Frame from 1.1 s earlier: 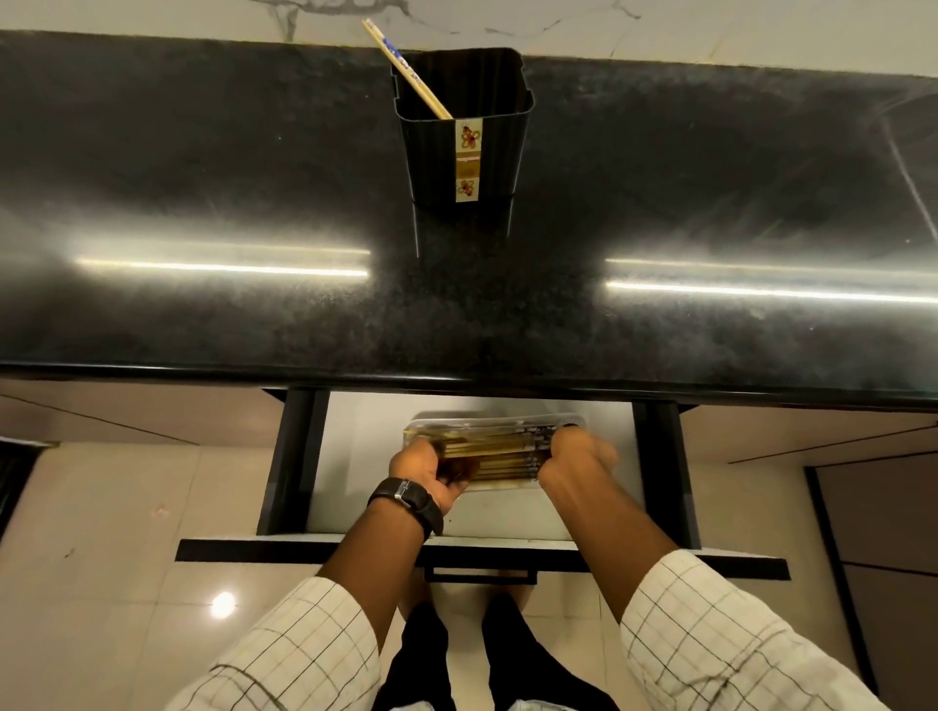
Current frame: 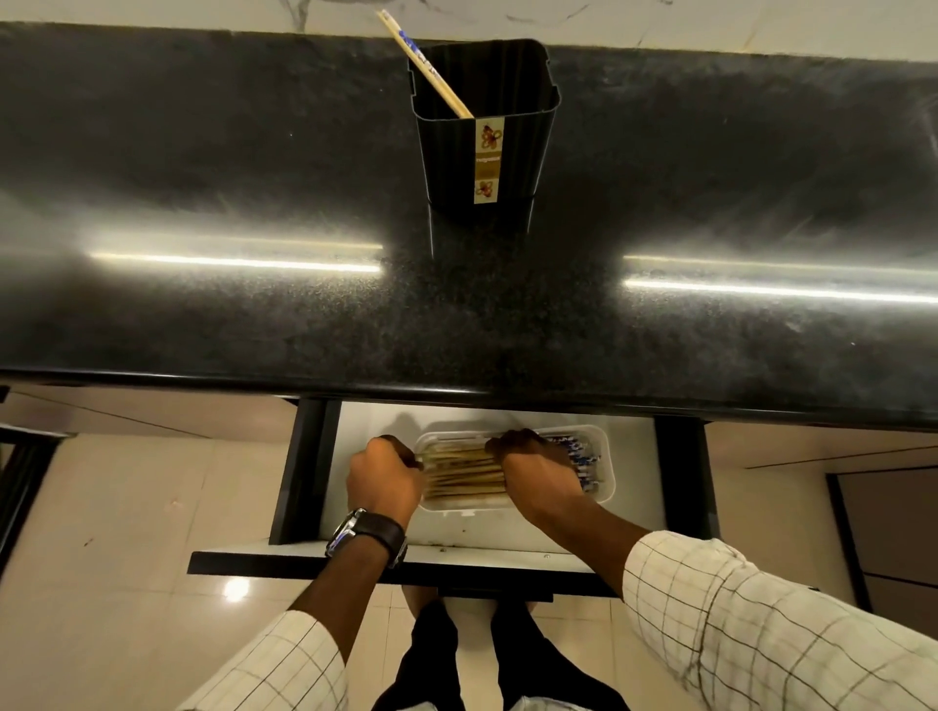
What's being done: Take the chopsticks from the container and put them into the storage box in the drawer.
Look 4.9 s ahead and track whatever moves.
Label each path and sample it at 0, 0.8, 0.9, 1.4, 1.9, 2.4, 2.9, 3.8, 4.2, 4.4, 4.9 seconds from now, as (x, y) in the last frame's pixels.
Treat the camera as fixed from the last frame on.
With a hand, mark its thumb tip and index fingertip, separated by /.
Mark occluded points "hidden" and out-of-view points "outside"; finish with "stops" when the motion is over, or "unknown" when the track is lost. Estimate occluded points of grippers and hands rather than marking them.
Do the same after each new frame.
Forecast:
wooden chopstick with blue patterned top: (427, 64) (427, 64) (427, 64) (427, 64) (426, 77) outside hidden (514, 192) (531, 446) (489, 478) (498, 462)
wooden chopstick with blue patterned top: (429, 67) (429, 67) (429, 67) (429, 67) (428, 79) outside outside (519, 193) (532, 449) (490, 481) (499, 466)
left hand: (412, 464)/(413, 460) (469, 471)/(452, 486) (488, 449)/(481, 460) (478, 236)/(465, 241) (354, 62)/(371, 57) outside (496, 35)/(527, 31) (537, 252)/(563, 252) (479, 471)/(479, 489) (442, 479)/(440, 479) (449, 478)/(453, 473)
right hand: (501, 475)/(489, 450) (489, 440)/(492, 435) (481, 415)/(482, 409) (464, 185)/(467, 180) (433, 107)/(440, 94) outside unknown

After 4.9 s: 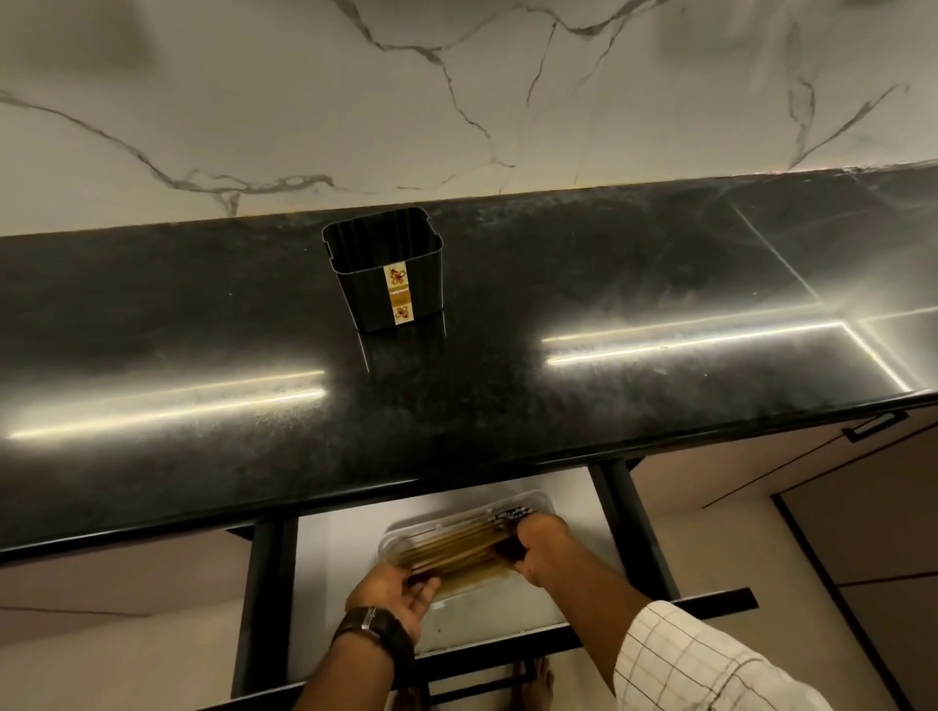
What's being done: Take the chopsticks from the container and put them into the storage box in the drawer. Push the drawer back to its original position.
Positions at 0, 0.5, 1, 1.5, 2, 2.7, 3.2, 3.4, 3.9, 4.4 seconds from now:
drawer with black frame and handle: (460, 604) (460, 604) (460, 604) (460, 604) (460, 604) (458, 595) (450, 532) (446, 514) (447, 505) (448, 498)
left hand: (412, 573)/(417, 569) (411, 524)/(419, 533) (415, 523)/(439, 533) (419, 556)/(459, 554) (376, 688)/(414, 673) (428, 677)/(435, 665) (420, 589)/(423, 575) (413, 559)/(420, 552) (414, 518)/(418, 510) (419, 500)/(418, 495)
right hand: (510, 522)/(508, 527) (518, 524)/(504, 525) (514, 530)/(502, 527) (528, 526)/(526, 537) (604, 645)/(585, 667) (520, 657)/(523, 636) (510, 573)/(506, 561) (506, 548)/(501, 535) (495, 513)/(492, 503) (489, 493)/(489, 487)

